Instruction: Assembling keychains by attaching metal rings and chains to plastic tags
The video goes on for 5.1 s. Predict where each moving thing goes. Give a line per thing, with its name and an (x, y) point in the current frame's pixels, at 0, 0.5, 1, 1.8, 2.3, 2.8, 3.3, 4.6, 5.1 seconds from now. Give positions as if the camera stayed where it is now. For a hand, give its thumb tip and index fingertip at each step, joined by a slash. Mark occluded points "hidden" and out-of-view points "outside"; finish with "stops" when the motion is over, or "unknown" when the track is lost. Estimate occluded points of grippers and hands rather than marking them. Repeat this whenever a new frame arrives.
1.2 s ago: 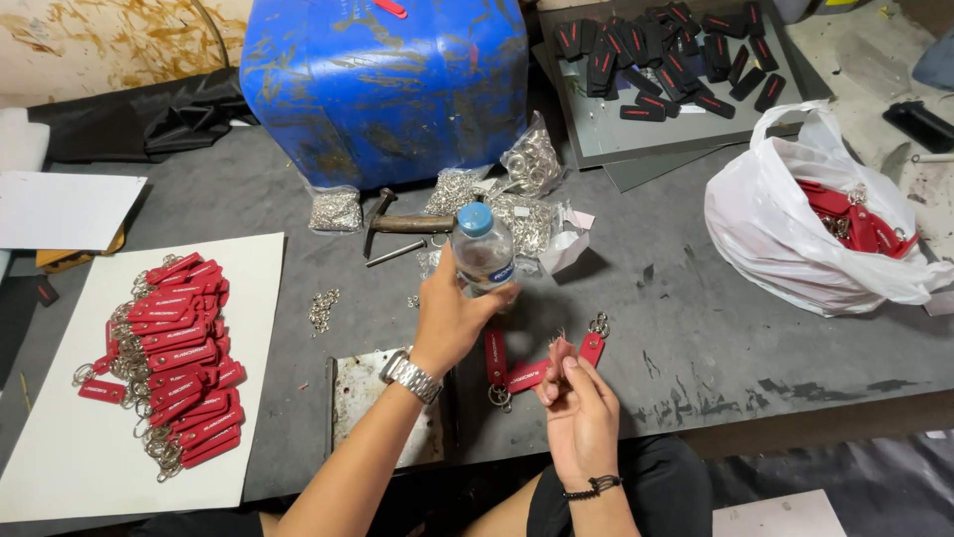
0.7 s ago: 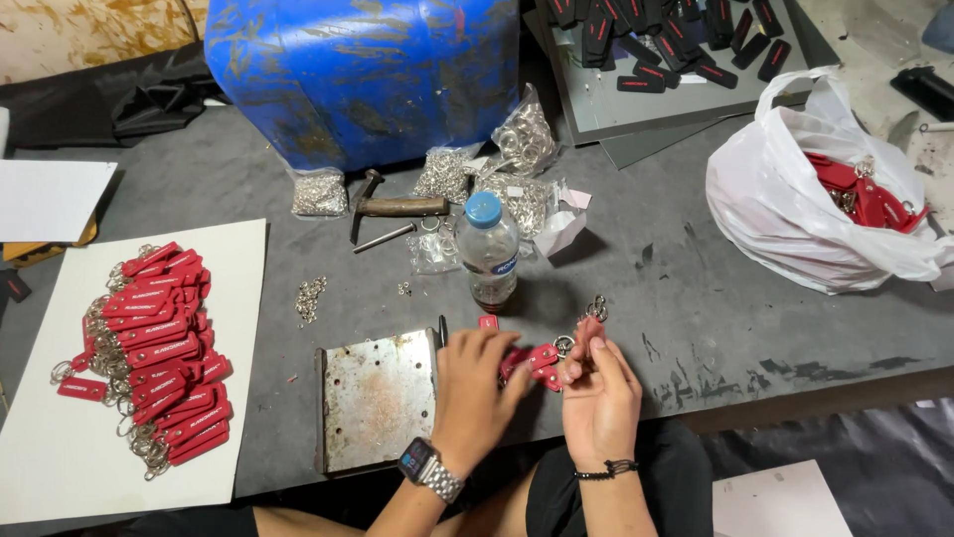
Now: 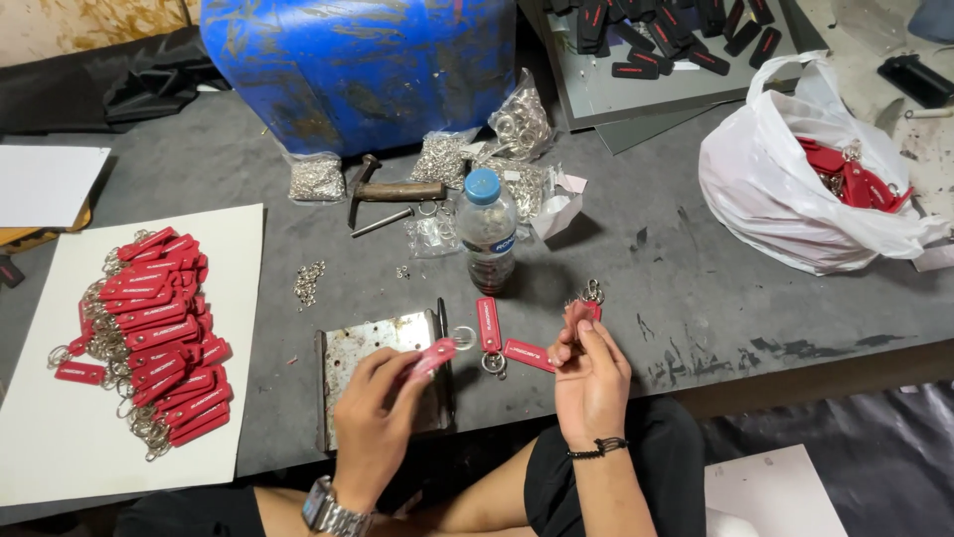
red keychain tag with metal ring: (434, 358) (395, 393) (396, 383) (379, 382) (357, 397) (367, 388) (357, 396) (373, 383) (368, 378)
left hand: (422, 380)/(415, 354) (383, 389)/(395, 359) (363, 413)/(351, 412) (356, 413)/(348, 398) (342, 411)/(335, 404) stops
right hand: (585, 327)/(572, 314) (556, 339)/(543, 321) (534, 347)/(521, 328) (399, 368)/(388, 354) (363, 406)/(344, 389) (381, 378)/(363, 365) (367, 393)/(350, 385) (394, 390)/(382, 371) (377, 410)/(361, 388)

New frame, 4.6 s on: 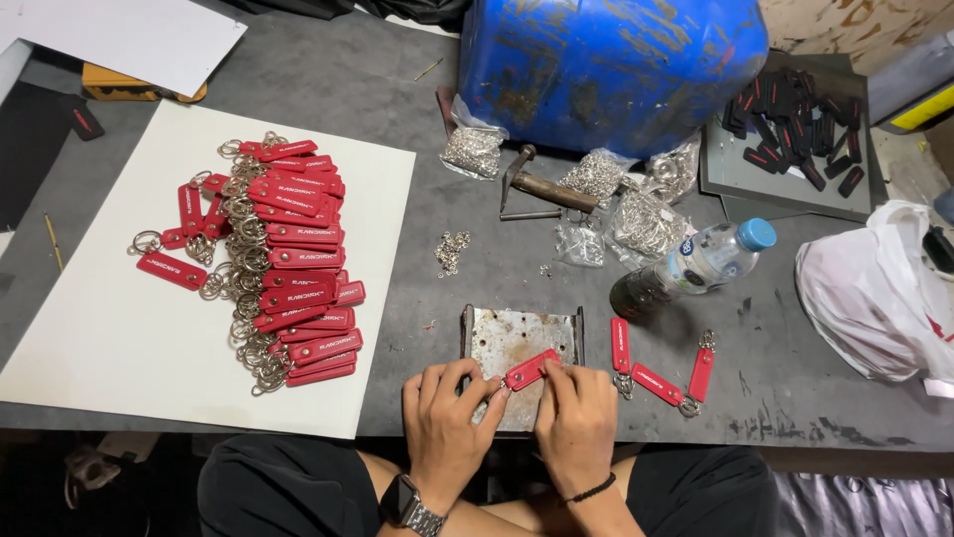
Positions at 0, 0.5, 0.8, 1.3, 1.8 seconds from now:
right hand: (549, 384)/(547, 363) (534, 400)/(530, 375) (536, 390)/(528, 363) (520, 395)/(509, 367) (551, 362)/(546, 343)

